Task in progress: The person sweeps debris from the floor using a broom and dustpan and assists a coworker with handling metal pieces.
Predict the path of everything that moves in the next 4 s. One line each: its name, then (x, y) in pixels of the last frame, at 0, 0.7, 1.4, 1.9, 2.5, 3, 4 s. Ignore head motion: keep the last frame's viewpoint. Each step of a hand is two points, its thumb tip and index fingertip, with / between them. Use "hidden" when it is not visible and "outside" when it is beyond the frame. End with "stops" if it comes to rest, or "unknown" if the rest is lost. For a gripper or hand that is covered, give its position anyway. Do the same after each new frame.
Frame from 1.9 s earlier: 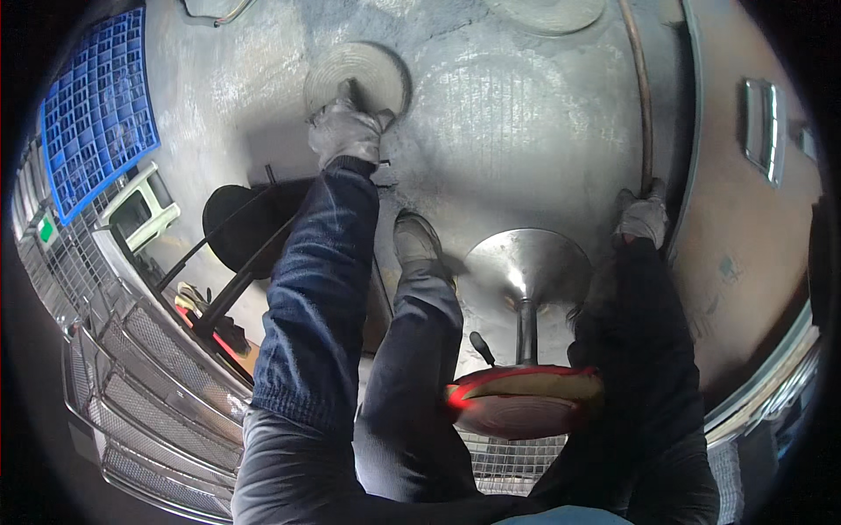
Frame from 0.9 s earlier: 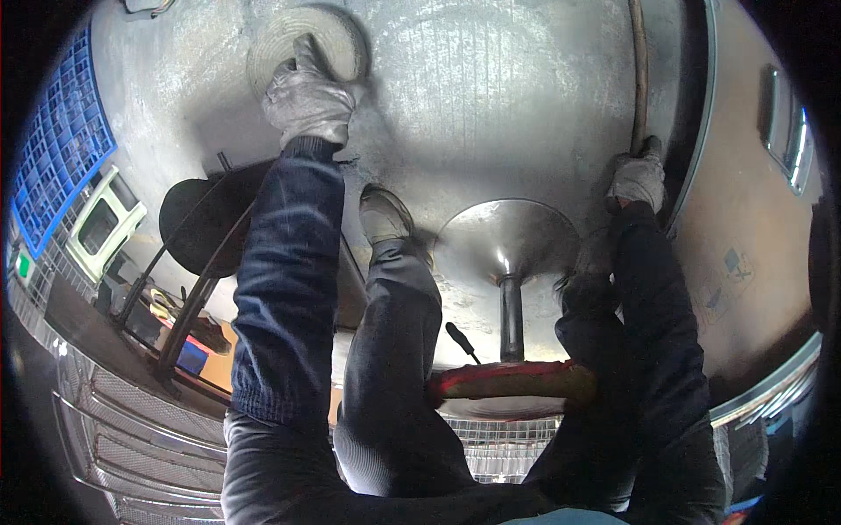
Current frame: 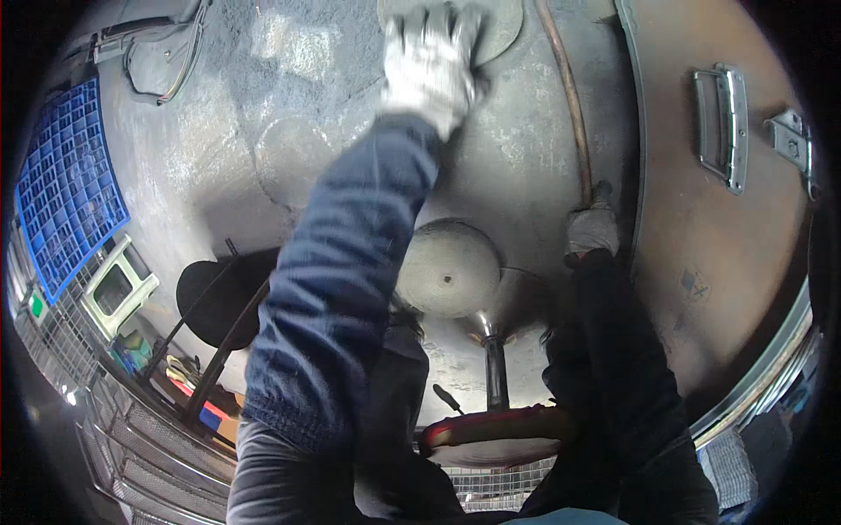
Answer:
gray smooth polishing disc: (453, 20) (540, 141) (548, 206) stops
green broom with wooden handle: (574, 105) (598, 106) (256, 428) outside outside (644, 34) (414, 79)
left hand: (481, 63)/(476, 2) (528, 171)/(552, 136) outside/(392, 523) outside/(551, 459) (467, 414)/(484, 384) (639, 296)/(644, 330) (192, 471)/(225, 471)
right hand: (587, 197)/(600, 196) (603, 233)/(615, 215) outside outside (529, 88)/(522, 87) (597, 94)/(595, 91) (369, 129)/(368, 120)

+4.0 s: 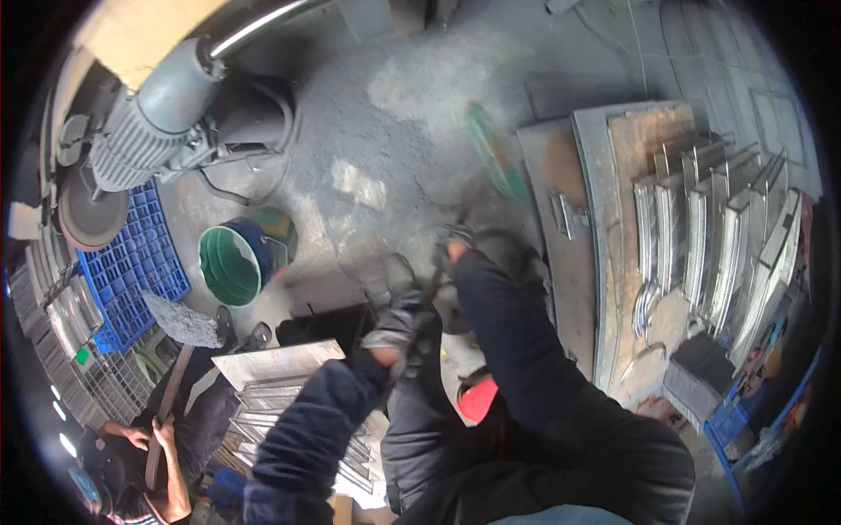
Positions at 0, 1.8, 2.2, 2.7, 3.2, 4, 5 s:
green broom with wooden handle: (453, 239) (399, 270) (364, 249) (365, 165) (393, 179) (423, 162) (483, 126)
long-handled metal dustpan: (181, 357) (181, 357) (181, 357) (181, 357) (181, 357) (181, 357) (277, 261)
left hand: (428, 331)/(432, 334) (347, 391)/(355, 378) (299, 382)/(303, 366) (325, 342)/(340, 330) (456, 301)/(475, 298) (375, 314)/(374, 295) (324, 257)/(273, 260)
right hand: (426, 245)/(422, 239) (382, 265)/(376, 266) (329, 268)/(331, 275) (348, 183)/(346, 190) (401, 197)/(407, 198) (396, 160)/(403, 163) (463, 132)/(469, 136)

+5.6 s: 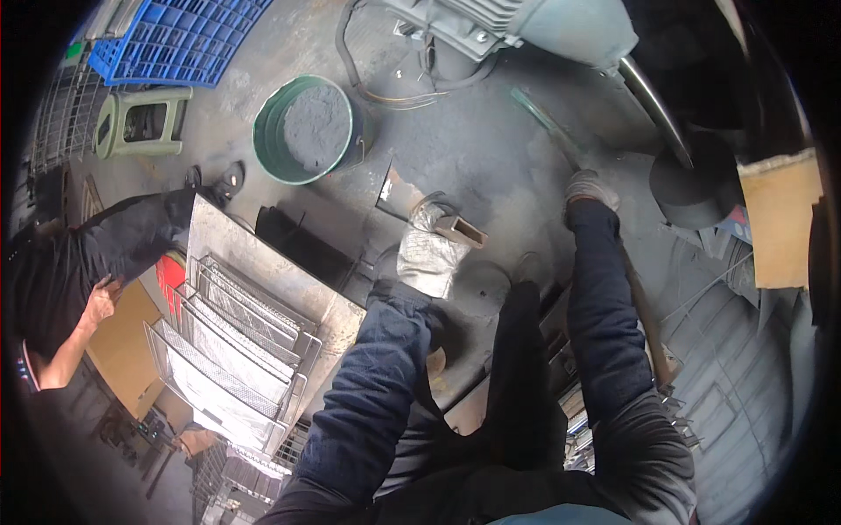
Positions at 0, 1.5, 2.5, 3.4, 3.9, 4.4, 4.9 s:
green broom with wooden handle: (598, 210) (587, 307) (529, 234) (399, 82) (427, 110) (393, 176) (484, 224)
long-handled metal dustpan: (423, 217) hidden hidden (59, 198) (94, 184) (131, 183) (142, 177)
left hand: (470, 236)/(463, 223) (326, 338)/(315, 316) (81, 247)/(83, 256) (141, 164)/(149, 164) (123, 182)/(134, 178) (91, 225)/(100, 221) (110, 162)/(119, 165)
right hand: (582, 184)/(584, 184) (598, 339)/(599, 334) (559, 298)/(561, 279) (460, 104)/(469, 118) (484, 174)/(494, 168) (422, 238)/(433, 209) (511, 303)/(524, 280)

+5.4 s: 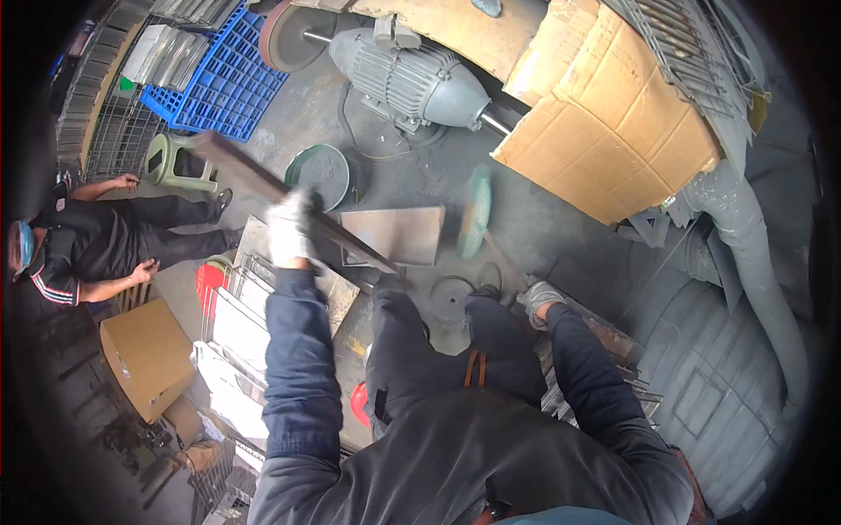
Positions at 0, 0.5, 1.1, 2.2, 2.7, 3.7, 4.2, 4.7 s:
green broom with wooden handle: (515, 272) (471, 253) (398, 258) (458, 242) (448, 229) (497, 265) (459, 291) (482, 210)
long-handled metal dustpan: (361, 247) (385, 296) (413, 337) (394, 318) (398, 294) (401, 253) (415, 244) (410, 251)
left hand: (309, 191)/(310, 195) (421, 307)/(419, 304) (433, 340)/(431, 335) (421, 341)/(423, 343) (430, 302)/(427, 295) (436, 257)/(435, 244) (443, 250)/(441, 237) (431, 254)/(423, 242)
right hand: (518, 294)/(525, 290) (476, 268)/(478, 276) (398, 274)/(402, 273) (469, 249)/(472, 242) (454, 246)/(461, 240) (491, 259)/(498, 257) (448, 292)/(455, 299) (474, 227)/(481, 227)

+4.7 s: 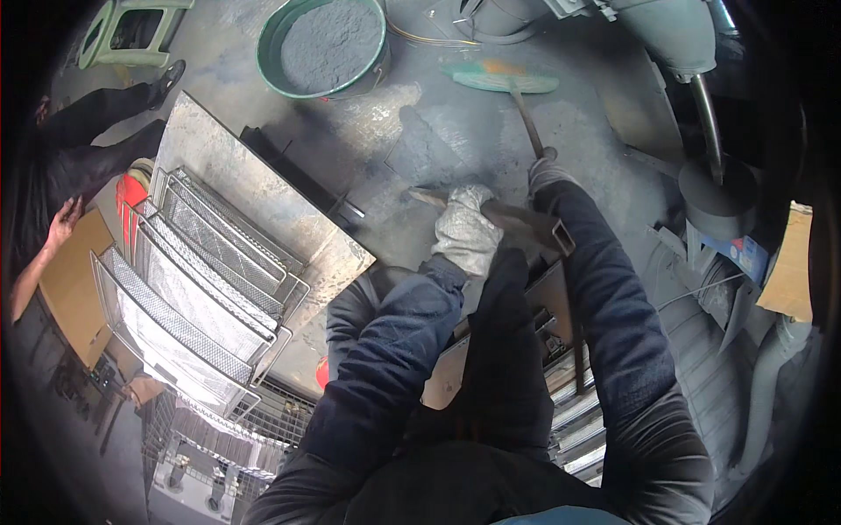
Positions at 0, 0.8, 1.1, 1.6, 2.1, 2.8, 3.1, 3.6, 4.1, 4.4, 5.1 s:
green broom with wooden handle: (540, 155) (513, 258) (511, 272) (589, 295) (603, 287) (598, 206) (614, 130) outside outside (624, 176) (596, 285)
long-handled metal dustpan: (453, 201) (437, 209) (443, 207) (454, 239) (384, 231) (212, 134) (230, 90) (254, 56) (265, 45) (254, 69) (521, 234)
left hand: (489, 215)/(481, 192) (482, 221)/(474, 200) (484, 225)/(472, 203) (456, 222)/(437, 215) (95, 222)/(128, 207) (57, 125)/(66, 135) (71, 113)/(85, 116) (87, 108)/(98, 108) (84, 132)/(95, 111) (64, 101)/(75, 106) (590, 203)/(549, 188)
right hand: (525, 175)/(530, 176) (490, 251)/(485, 246) (496, 284)/(496, 283) (579, 311)/(578, 307) (589, 308)/(594, 316) (571, 235)/(580, 231) (567, 159)/(572, 153) (533, 21)/(567, 33) (541, 30)/(544, 49) (559, 196)/(573, 208) (590, 304)/(589, 293)

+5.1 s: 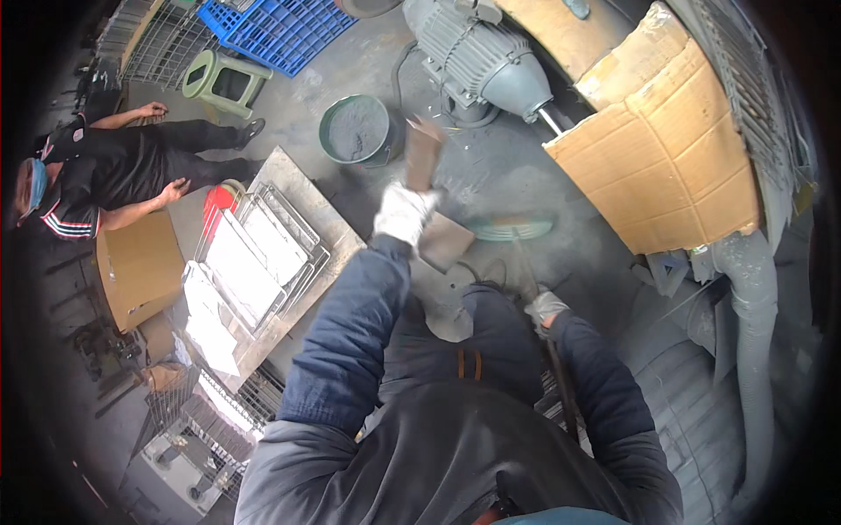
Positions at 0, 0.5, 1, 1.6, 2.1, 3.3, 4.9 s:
green broom with wooden handle: (535, 291) (453, 246) (482, 214) (516, 244) (526, 182) (532, 267) (521, 275)
long-handled metal dustpan: (427, 217) (396, 296) (402, 309) (394, 280) (383, 233) (371, 231) (371, 231)
gray flexible cable conduit: (396, 79) (396, 79) (396, 79) (396, 79) (396, 79) (396, 79) (479, 151)
left hand: (438, 191)/(427, 189) (418, 314)/(411, 305) (419, 334)/(415, 327) (414, 290)/(415, 292) (381, 217)/(381, 218) (467, 229)/(469, 224) (481, 160)/(478, 153)
right hand: (529, 305)/(531, 299) (459, 259)/(457, 244) (477, 214)/(481, 211) (518, 241)/(524, 242) (517, 190)/(524, 189) (525, 275)/(531, 284) (514, 294)/(519, 297)

